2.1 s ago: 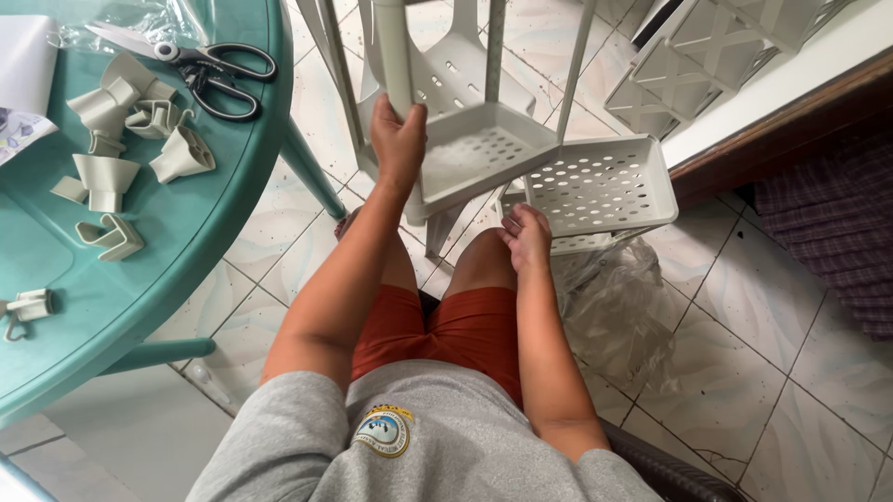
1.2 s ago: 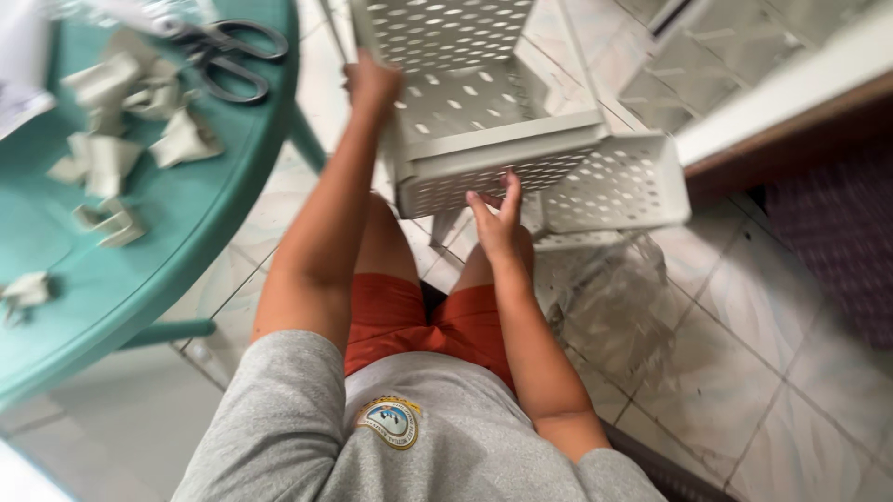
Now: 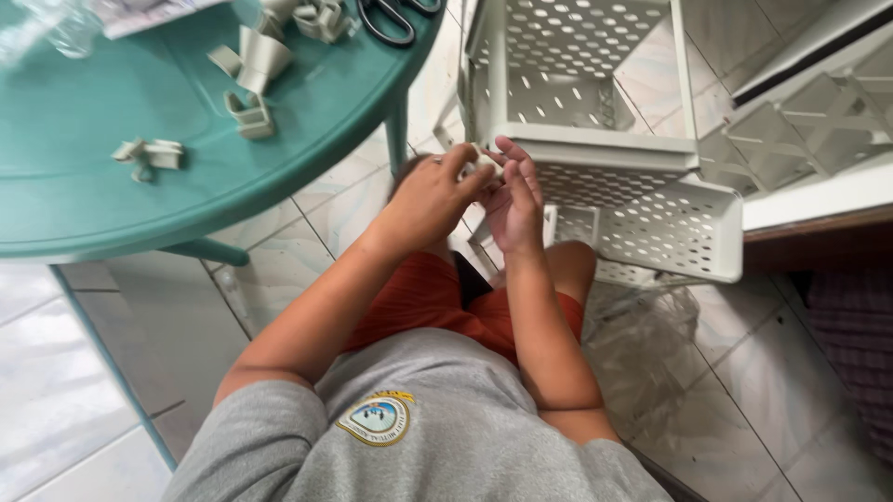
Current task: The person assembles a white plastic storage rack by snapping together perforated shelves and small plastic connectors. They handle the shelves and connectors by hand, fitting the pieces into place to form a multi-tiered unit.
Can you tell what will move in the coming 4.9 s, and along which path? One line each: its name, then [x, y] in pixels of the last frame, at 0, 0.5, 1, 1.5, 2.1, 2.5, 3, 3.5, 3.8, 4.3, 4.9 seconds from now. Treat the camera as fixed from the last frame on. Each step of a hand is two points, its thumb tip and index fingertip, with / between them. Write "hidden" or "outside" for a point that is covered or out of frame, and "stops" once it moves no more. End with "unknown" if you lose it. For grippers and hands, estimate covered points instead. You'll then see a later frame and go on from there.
tapered plastic rack foot: [479, 167] [503, 189] [512, 181] [514, 180] [508, 174] stops
tapered plastic rack foot: [261, 59] [261, 59] [261, 59] [261, 59] [261, 59] [241, 49] [207, 33] [158, 61] [162, 71] [157, 87] [211, 72]
tapered plastic rack foot: [285, 8] [285, 8] [285, 8] [285, 8] [285, 8] [285, 8] [274, 15] [234, 17] [213, 32] outside outside
U-shaped plastic bracket: [321, 20] [321, 20] [321, 20] [321, 20] [321, 20] [321, 20] [321, 20] [321, 20] [321, 20] [321, 20] [303, 53]
left hand: [472, 192]/[490, 164] [503, 208]/[504, 182] [504, 208]/[517, 106] [513, 198]/[529, 131] [455, 148]/[448, 125] [288, 78]/[264, 30] [219, 47]/[178, 30] [100, 59]/[84, 36] [97, 69]/[98, 54] [107, 81]/[93, 50] [172, 82]/[168, 49]
right hand: [514, 167]/[503, 143] [523, 200]/[508, 190] [527, 195]/[517, 187] [523, 195]/[515, 196] [519, 198]/[519, 206] [403, 94]/[409, 79] [302, 32]/outside [287, 19]/outside [287, 49]/[225, 22] [304, 43]/outside [303, 18]/[303, 10]

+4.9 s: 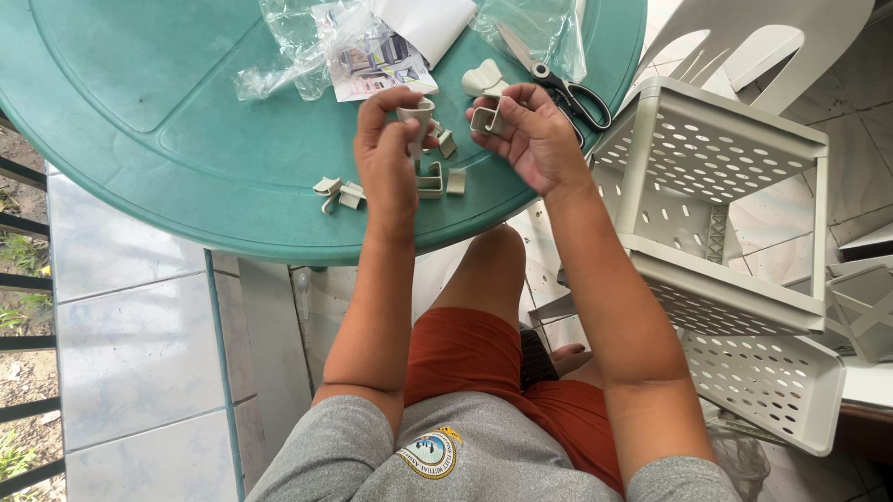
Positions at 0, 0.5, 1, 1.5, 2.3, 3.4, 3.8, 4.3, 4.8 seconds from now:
tapered plastic rack foot: [416, 119] [407, 130] [383, 129] [358, 132] hidden [599, 197] [617, 226] [617, 238] [570, 216]
tapered plastic rack foot: [487, 84] [487, 84] [487, 84] [487, 84] [487, 84] [487, 84] [543, 137] [603, 193] [563, 217]
U-shaped plastic bracket: [487, 120] [497, 126] [497, 141] [492, 140] [482, 138] [462, 148] stops
U-shaped plastic bracket: [430, 180] [430, 180] [430, 180] [430, 180] [411, 169] [390, 154] stops
left hand: [398, 125]/[406, 101] [424, 123]/[411, 113] [412, 114]/[404, 120] [340, 106]/[345, 82] [414, 186]/[405, 162] [611, 223]/[599, 171] [524, 110]/[516, 74] [589, 194]/[592, 174] [566, 220]/[577, 192]
right hand: [510, 100]/[509, 93] [495, 137]/[498, 105] [498, 157]/[509, 137] [437, 140]/[416, 109] [474, 160]/[471, 118] [603, 211]/[595, 213] [614, 245]/[624, 221] [618, 252]/[641, 217] [573, 207]/[564, 191]

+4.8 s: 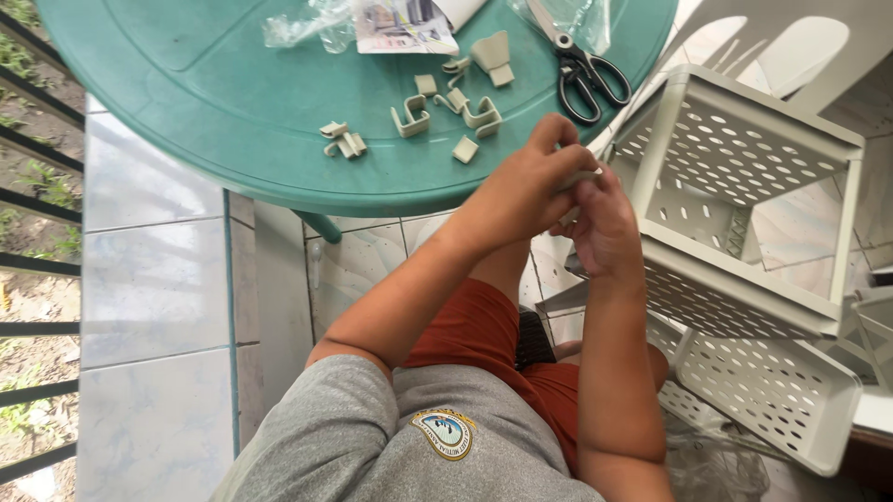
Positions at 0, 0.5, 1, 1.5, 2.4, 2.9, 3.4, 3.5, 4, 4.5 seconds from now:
white plastic tiered rack: [737, 202] [737, 202] [737, 202] [737, 202] [727, 200] [699, 187] [689, 190] [687, 189] [689, 182] [699, 190]
tapered plastic rack foot: [628, 252] [628, 252] [628, 252] [628, 252] [629, 231] [592, 231] [595, 231] [592, 231] [585, 221] [605, 230]
tapered plastic rack foot: [588, 199] [537, 169] [556, 196] hidden hidden hidden hidden hidden hidden hidden
tapered plastic rack foot: [579, 179] [556, 140] [575, 174] [668, 279] [776, 335] [775, 320] [774, 314] [776, 311] hidden hidden
left hand: [582, 193]/[596, 163] [337, 132]/[334, 118] [425, 107]/[429, 101] [641, 216]/[649, 215] [737, 262]/[736, 249] [762, 294]/[771, 271] [755, 287]/[770, 269] [752, 286]/[766, 269] [754, 323]/[758, 280] [804, 320]/[796, 262]
right hand: [591, 185]/[584, 169] [550, 144]/[551, 135] [566, 181]/[570, 167] [667, 278]/[678, 263] [776, 350]/[785, 345] [776, 333]/[790, 325] [774, 324]/[790, 314] [777, 323]/[791, 307] [767, 318]/[774, 293] [759, 331]/[760, 319]

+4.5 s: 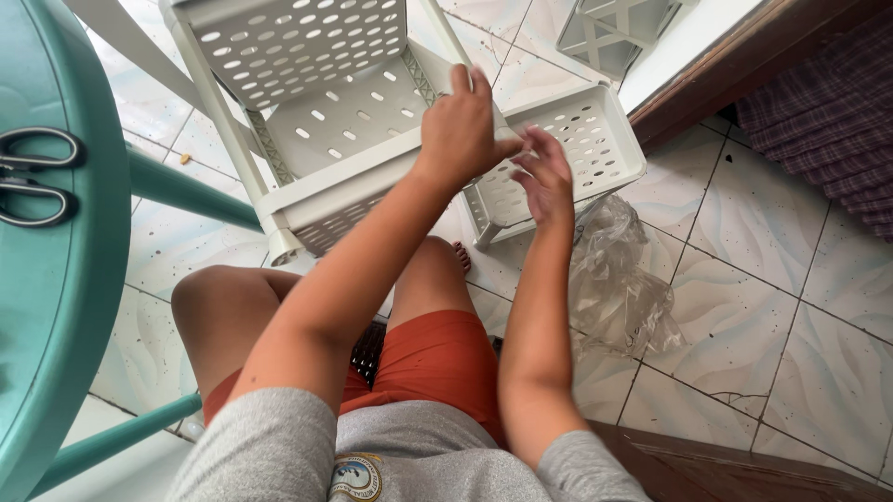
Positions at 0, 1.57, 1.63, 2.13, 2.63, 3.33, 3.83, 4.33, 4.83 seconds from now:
white plastic tiered rack: [335, 112] [364, 132] [367, 133] [367, 127] [373, 92] [379, 84] [417, 43] [403, 54] [403, 54]
tapered plastic rack foot: [285, 250] [289, 247] [290, 246] [258, 247] hidden hidden hidden outside hidden
tapered plastic rack foot: hidden hidden hidden [506, 204] [541, 175] [536, 160] [576, 145] [567, 165] [563, 184]
tapered plastic rack foot: hidden [514, 147] [515, 147] [525, 144] [531, 66] outside outside hidden hidden
left hand: [525, 138]/[476, 89] [450, 168]/[440, 127] [449, 167]/[440, 128] [451, 173]/[437, 114] [447, 104]/[425, 41] [315, 175]/[334, 166] [355, 207]/[355, 202] outside outside
right hand: [527, 158]/[526, 139] [508, 198]/[491, 192] [505, 198]/[493, 190] [512, 214]/[507, 179] [544, 178]/[535, 140] [549, 163]/[521, 139] [416, 135]/[419, 121] [400, 131]/[405, 118] [400, 140]/[407, 124]

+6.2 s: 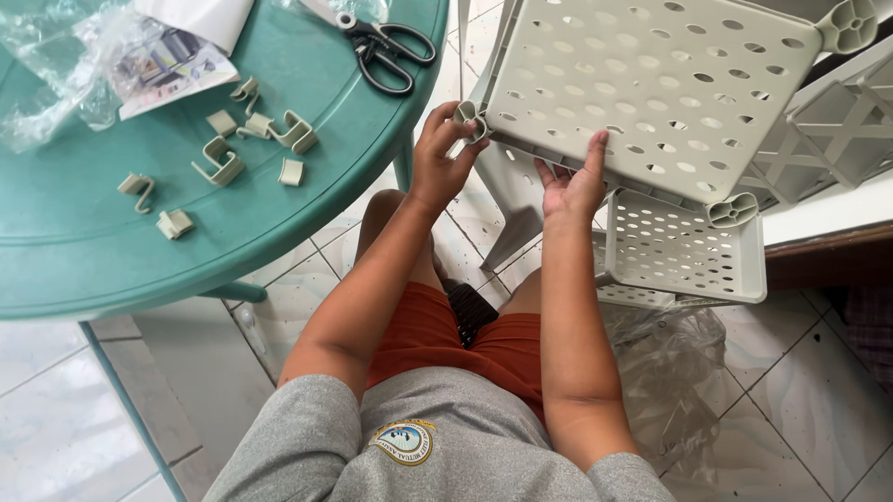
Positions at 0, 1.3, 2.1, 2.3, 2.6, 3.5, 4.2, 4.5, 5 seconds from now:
white plastic tiered rack: [649, 91] [641, 85] [642, 92] [644, 130] [643, 149] [689, 151] [694, 129] [738, 114] [765, 98]
tapered plastic rack foot: hidden hidden hidden [526, 35] [528, 116] [535, 249] hidden hidden hidden
tapered plastic rack foot: [733, 211] [751, 198] [754, 203] [747, 243] [725, 269] hidden hidden hidden hidden
tapered plastic rack foot: [848, 25] hidden hidden [845, 69] [827, 142] hidden hidden hidden hidden
tapered plastic rack foot: [470, 121] [484, 122] [490, 150] [496, 210] [508, 248] hidden hidden hidden hidden
left hand: [485, 137]/[472, 125] [477, 119]/[487, 121] [485, 152]/[495, 126] [499, 137]/[493, 125] [554, 147]/[548, 112] [568, 225]/[612, 187] [571, 136]/[566, 120] [595, 119]/[586, 102] [651, 143]/[640, 108]
right hand: [605, 134]/[589, 137] [612, 130]/[592, 135] [615, 148]/[594, 146] [618, 198]/[594, 185] [610, 227]/[588, 220] [651, 233]/[647, 227] [840, 234]/[802, 236] [841, 221]/[814, 216] [830, 164]/[819, 165]

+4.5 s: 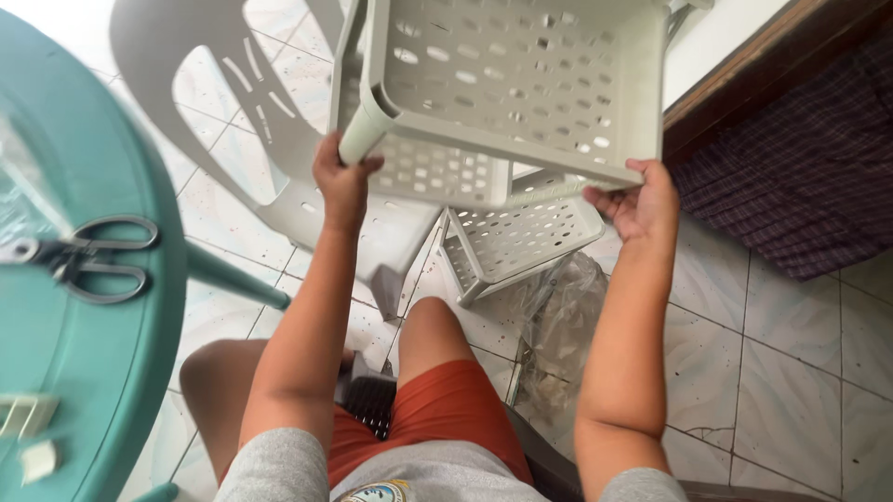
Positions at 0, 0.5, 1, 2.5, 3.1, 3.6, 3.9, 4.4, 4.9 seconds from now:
white plastic tiered rack: [502, 98] [543, 45] [529, 63] [513, 146] stops
U-shaped plastic bracket: [25, 414] [25, 414] [25, 414] [25, 414] [28, 427] [30, 439] [148, 406] [410, 311] [474, 265]
left hand: [380, 158]/[361, 147] [460, 140]/[434, 110] [449, 184]/[436, 171] [446, 256]/[423, 231] [100, 467]/[49, 465] outside outside [390, 373]/[382, 344] [462, 294]/[460, 273]
right hand: [638, 158]/[621, 155] [621, 88]/[616, 88] [549, 111]/[547, 114] [450, 245]/[462, 222] [181, 454]/[159, 436] outside [123, 476]/[87, 447] [415, 357]/[415, 323] [488, 283]/[493, 260]

